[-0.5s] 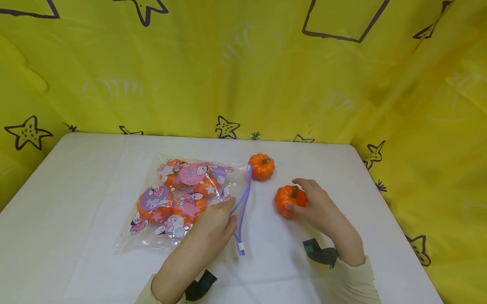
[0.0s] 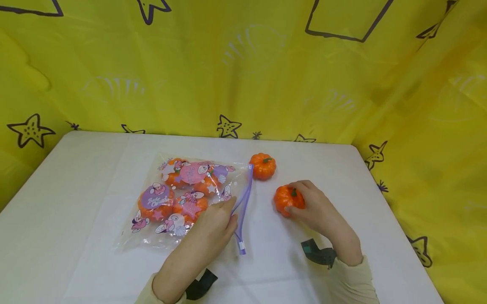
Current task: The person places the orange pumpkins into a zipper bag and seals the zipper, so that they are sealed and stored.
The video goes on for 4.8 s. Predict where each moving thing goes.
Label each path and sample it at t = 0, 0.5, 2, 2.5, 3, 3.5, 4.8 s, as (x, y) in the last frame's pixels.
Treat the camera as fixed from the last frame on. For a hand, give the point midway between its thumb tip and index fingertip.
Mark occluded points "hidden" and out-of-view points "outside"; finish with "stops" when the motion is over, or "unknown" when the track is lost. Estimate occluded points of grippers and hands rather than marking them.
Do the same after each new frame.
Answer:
small orange pumpkin: (289, 200) (274, 202) (244, 200) (241, 199) (240, 196) (230, 185) (227, 182)
right hand: (292, 199) (276, 200) (247, 199) (246, 202) (252, 206) (246, 205) (243, 203)

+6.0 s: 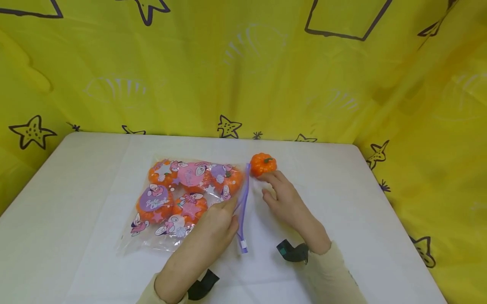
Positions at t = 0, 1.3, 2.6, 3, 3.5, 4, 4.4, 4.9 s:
small orange pumpkin: (263, 165) (262, 166) (270, 175) (272, 183) (267, 192) (260, 198) (252, 206) (246, 212)
right hand: (264, 185) (261, 165) (270, 175) (272, 185) (268, 194) (261, 201) (250, 208) (251, 208)

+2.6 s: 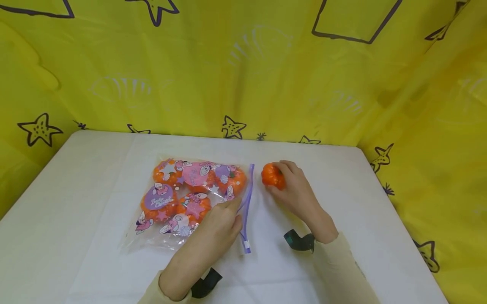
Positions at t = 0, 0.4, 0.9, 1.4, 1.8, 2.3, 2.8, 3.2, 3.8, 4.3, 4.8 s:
small orange pumpkin: (274, 176) (276, 184) (271, 193) (264, 199) (256, 206) (250, 212) (246, 213) (242, 209) (244, 207) (222, 208) (222, 207)
right hand: (274, 177) (276, 186) (272, 195) (264, 202) (254, 208) (255, 209) (252, 210) (249, 210) (251, 210) (246, 211) (248, 214)

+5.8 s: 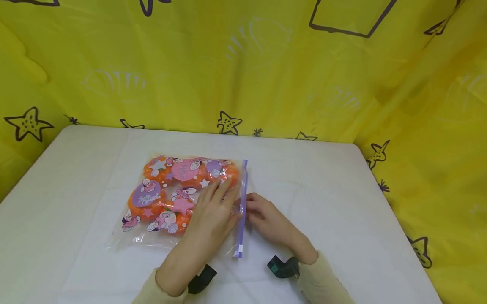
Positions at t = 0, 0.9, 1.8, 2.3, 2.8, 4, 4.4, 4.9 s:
clear printed zipper bag: (183, 203) (183, 203) (183, 204) (188, 205) (189, 205) (191, 202) (191, 205) (193, 207)
small orange pumpkin: (189, 173) (189, 173) (191, 174) (197, 177) (199, 178) (198, 174) (198, 176) (201, 177)
small orange pumpkin: (224, 176) (223, 176) (223, 179) (230, 182) (230, 182) (229, 178) (229, 179) (233, 181)
left hand: (244, 202) (246, 203) (247, 217) (247, 207) (246, 210) (248, 202) (249, 208) (249, 215)
right hand: (244, 211) (244, 217) (253, 197) (250, 192) (253, 191) (250, 223) (254, 227) (251, 232)

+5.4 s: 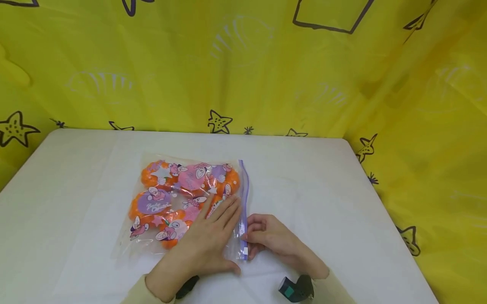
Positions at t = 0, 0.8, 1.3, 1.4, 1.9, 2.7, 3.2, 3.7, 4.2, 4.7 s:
left hand: (246, 238) (240, 226) (243, 225) (243, 224) (243, 225) (245, 224) stops
right hand: (244, 236) (244, 246) (247, 252) (247, 252) (251, 255) (252, 244) (251, 242) (254, 245) (252, 240) (251, 227)

